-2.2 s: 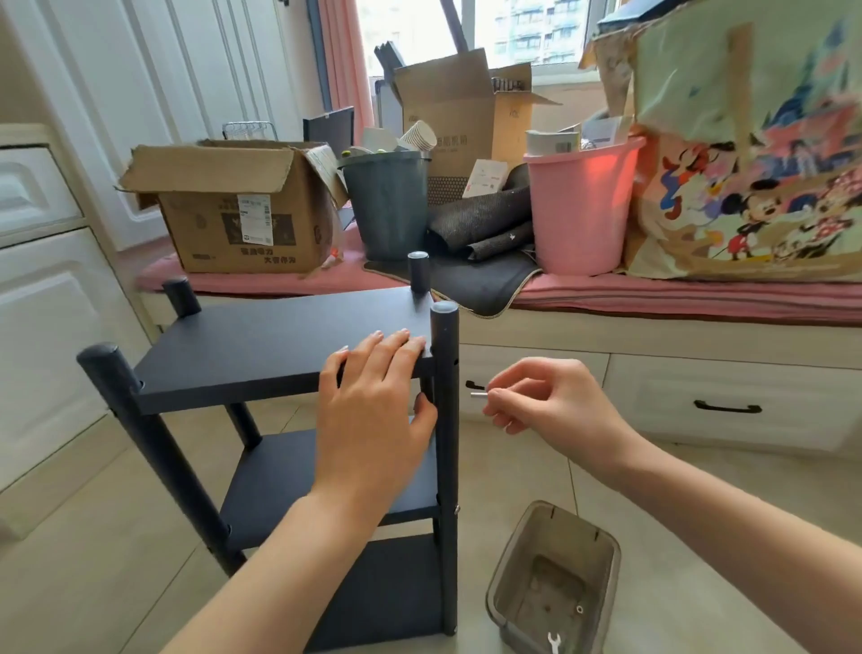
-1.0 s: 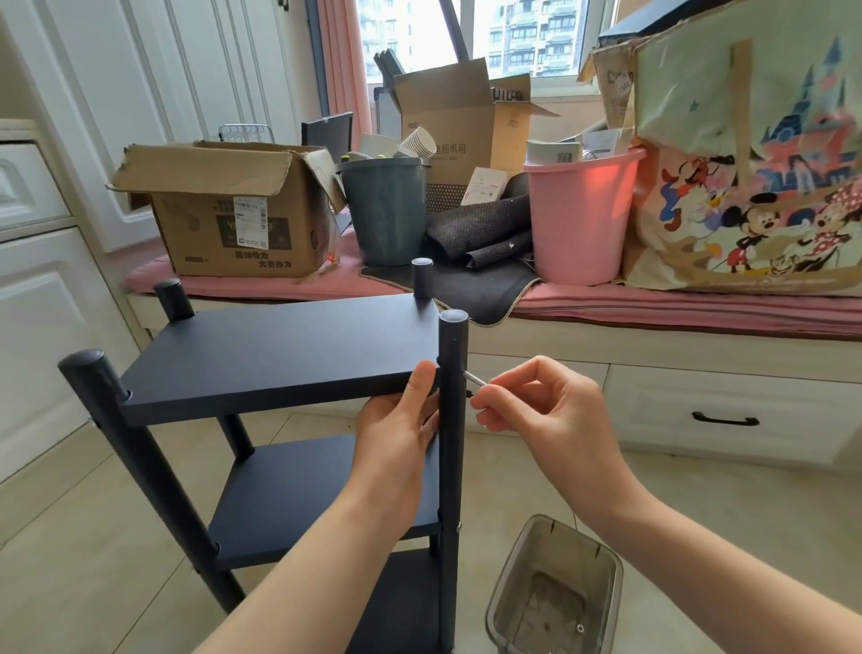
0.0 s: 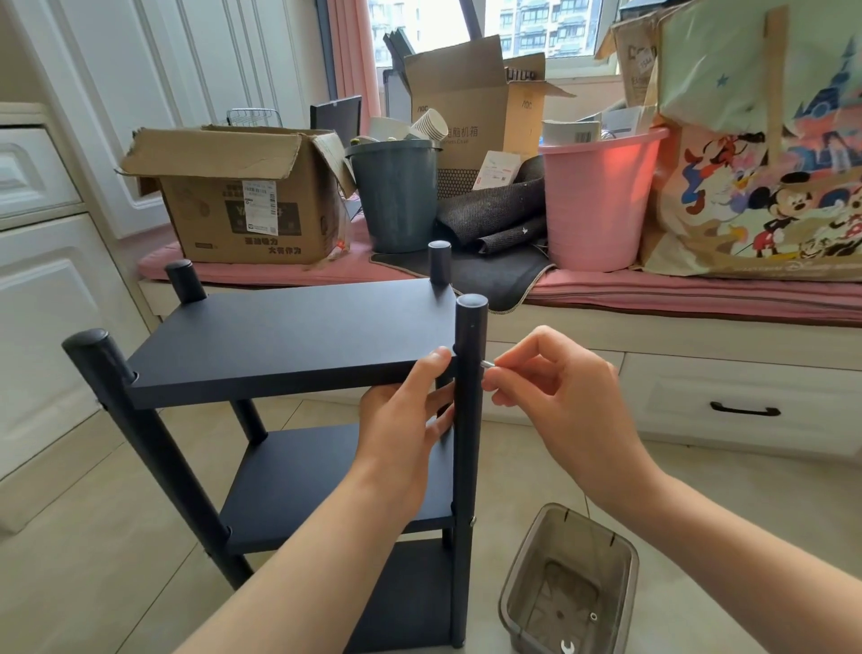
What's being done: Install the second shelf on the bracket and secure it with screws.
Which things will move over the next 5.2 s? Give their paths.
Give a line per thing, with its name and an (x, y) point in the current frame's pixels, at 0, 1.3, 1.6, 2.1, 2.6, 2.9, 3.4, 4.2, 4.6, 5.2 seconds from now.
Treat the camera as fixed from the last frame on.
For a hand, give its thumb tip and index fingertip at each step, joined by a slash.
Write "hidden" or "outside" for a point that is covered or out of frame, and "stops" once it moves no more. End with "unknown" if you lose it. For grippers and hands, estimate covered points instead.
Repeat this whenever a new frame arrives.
right hand: (484, 373)/(497, 373) (480, 369)/(491, 368) (479, 368)/(492, 369) (480, 368)/(497, 373) (478, 368)/(493, 372) (472, 373)/(487, 360) (487, 371)/(503, 356) (485, 368)/(501, 364) (480, 374)/(499, 369) (479, 376)/(503, 379)

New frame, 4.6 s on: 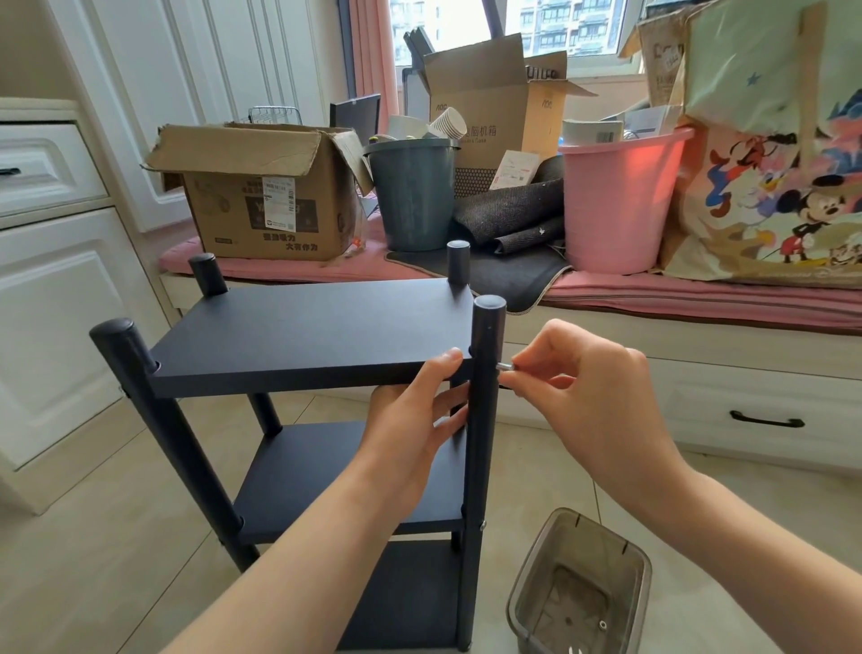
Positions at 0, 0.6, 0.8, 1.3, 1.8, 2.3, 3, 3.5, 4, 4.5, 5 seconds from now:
right hand: (497, 375)/(516, 371) (495, 376)/(520, 380) (497, 375)/(519, 374) (499, 373)/(519, 375) (497, 371)/(517, 375) (493, 369)/(515, 378) (497, 373)/(502, 363) (503, 379)/(497, 364) (500, 372)/(496, 360) stops

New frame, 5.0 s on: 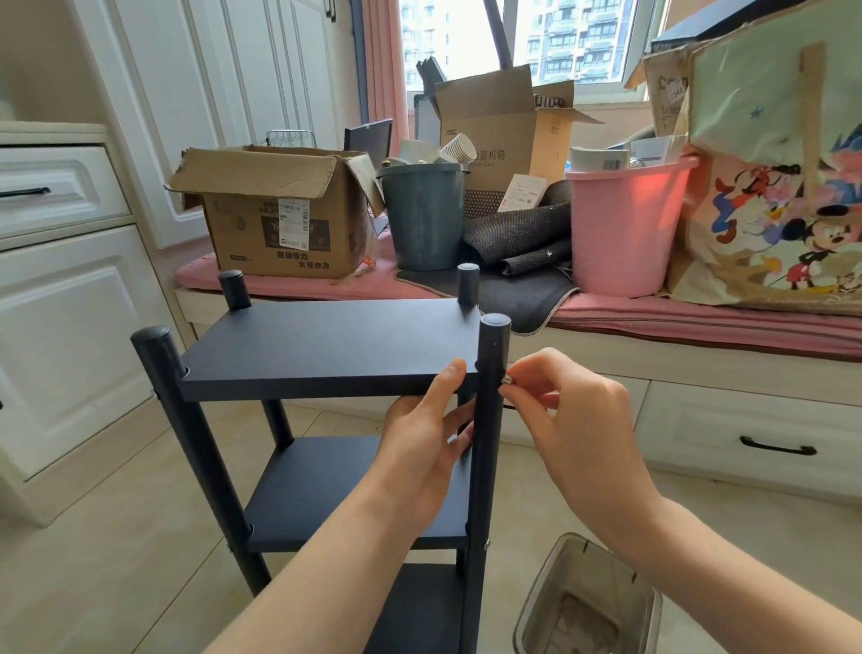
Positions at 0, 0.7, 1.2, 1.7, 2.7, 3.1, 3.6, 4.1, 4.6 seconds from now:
black three-tier shelf rack: (339, 472) (342, 469) (342, 472) (335, 484) (336, 484) (331, 486) (327, 489) (337, 479) (326, 476)
silver screw: (506, 380) (500, 375) (506, 377) (506, 393) (499, 398) (490, 398) hidden hidden hidden
left hand: (463, 367)/(472, 369) (464, 358)/(472, 366) (466, 356)/(474, 367) (469, 376)/(479, 380) (460, 367)/(469, 378) (454, 373)/(461, 379) (489, 415)/(457, 361) (496, 386)/(474, 361) (495, 392)/(464, 356)
right hand: (503, 387)/(506, 382) (499, 375)/(497, 368) (501, 383)/(510, 342) (503, 395)/(474, 325) (504, 392)/(479, 320) (489, 384)/(470, 313) (489, 392)/(496, 304) (483, 346)/(459, 377) (462, 341)/(443, 368)

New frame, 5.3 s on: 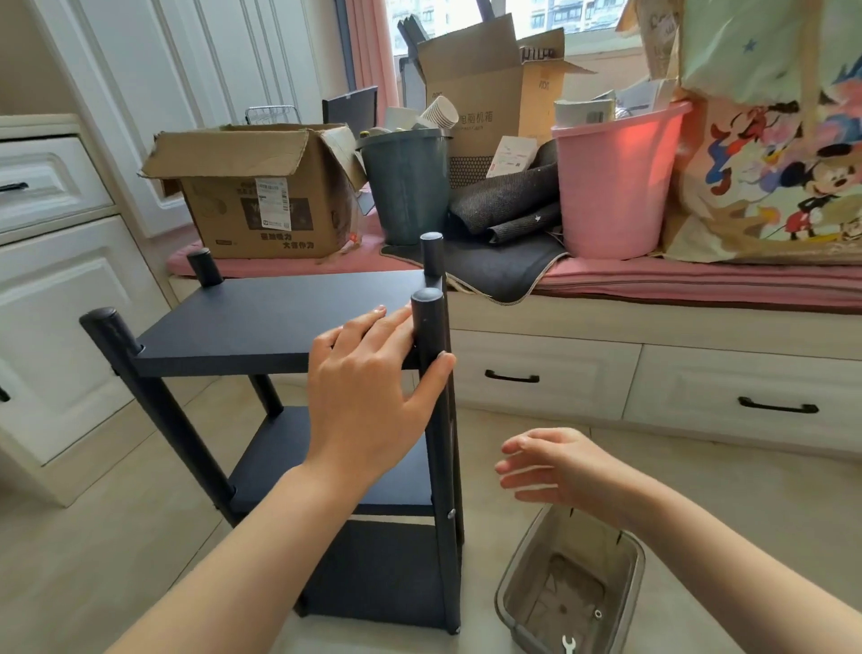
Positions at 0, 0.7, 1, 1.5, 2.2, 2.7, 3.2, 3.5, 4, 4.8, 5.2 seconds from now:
black three-tier shelf rack: (296, 449) (385, 476) (418, 475) (424, 470) (325, 460) (307, 466) (215, 461) (210, 471) (188, 486) (268, 582) (294, 602)
left hand: (447, 348)/(418, 324) (450, 339)/(421, 335) (456, 336)/(426, 333) (458, 336)/(432, 333) (479, 343)/(443, 327) (476, 347)/(440, 323) (339, 300)/(306, 270) (191, 293)/(153, 261) (88, 331)/(50, 314) (84, 596)/(67, 589) (132, 649)/(110, 650)
right hand: (516, 439)/(504, 453) (585, 591)/(570, 596) (587, 586)/(576, 585) (578, 577)/(562, 570) (524, 440)/(516, 446) (470, 411)/(453, 427) (383, 375)/(373, 390) (297, 359)/(290, 372) (253, 350)/(248, 357) (238, 481)/(233, 492) (260, 519)/(259, 527)

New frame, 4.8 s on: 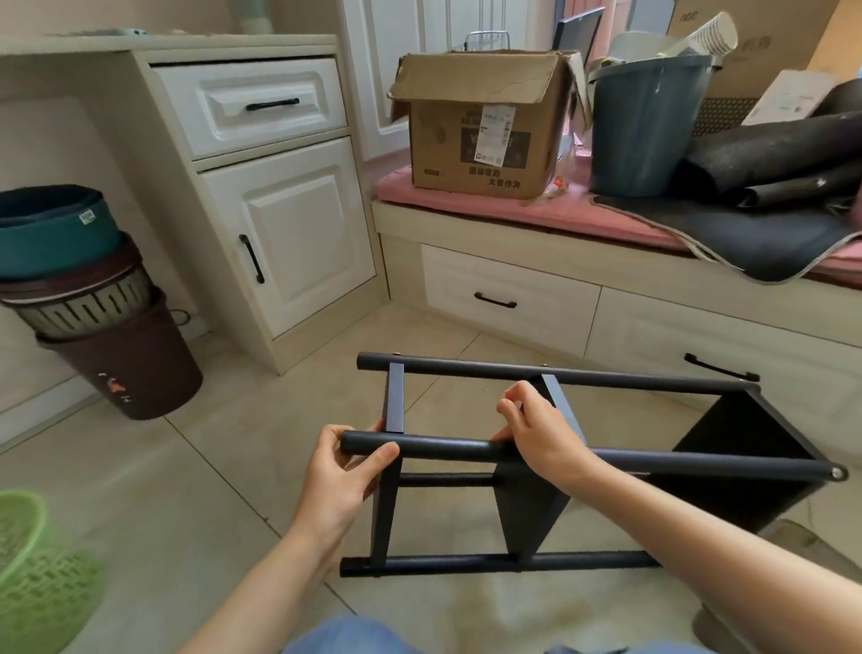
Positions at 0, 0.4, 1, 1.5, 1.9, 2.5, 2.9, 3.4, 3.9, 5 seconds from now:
black three-tier shelf rack: (532, 496) (536, 520) (539, 513) (518, 470) (521, 431) (514, 444) stops
silver screw: hidden hidden hidden hidden (409, 509) (407, 537) (405, 543) stops
left hand: (394, 454)/(367, 443) (408, 507)/(377, 499) (410, 511)/(385, 480) (418, 506)/(421, 425) (421, 504)/(430, 465) (418, 524)/(424, 492) (415, 536)/(423, 496) (416, 537)/(422, 497) (419, 526)/(423, 497) (413, 538)/(423, 497)
right hand: (498, 398)/(496, 406) (500, 436)/(498, 443) (491, 466)/(495, 471) (444, 467)/(436, 469) (433, 491)/(433, 490) (410, 518)/(408, 522) (407, 527)/(408, 526) (409, 527)/(412, 528) (407, 527)/(413, 533) (406, 534)/(414, 535)

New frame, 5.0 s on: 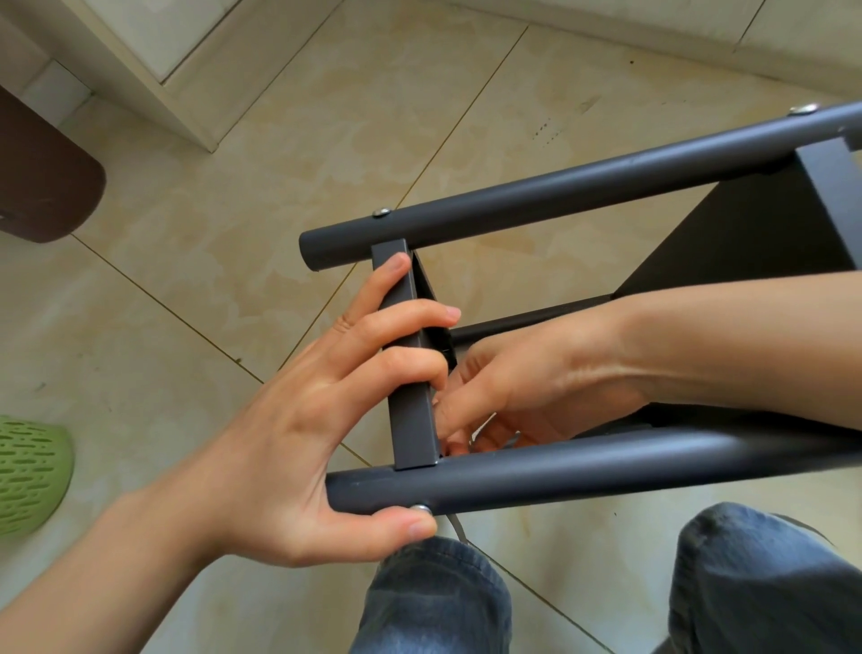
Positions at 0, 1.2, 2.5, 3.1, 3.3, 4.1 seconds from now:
black three-tier shelf rack: (738, 249) (748, 245) (774, 240) (758, 243) stops
left hand: (439, 492)/(453, 381) (438, 487)/(453, 380) (455, 481)/(450, 384) (423, 426)/(441, 367) (422, 424)/(443, 366) (432, 451)/(448, 371)
right hand: (422, 451)/(439, 464) (427, 445)/(445, 458) (439, 426)/(460, 427) (421, 440)/(443, 457) stops

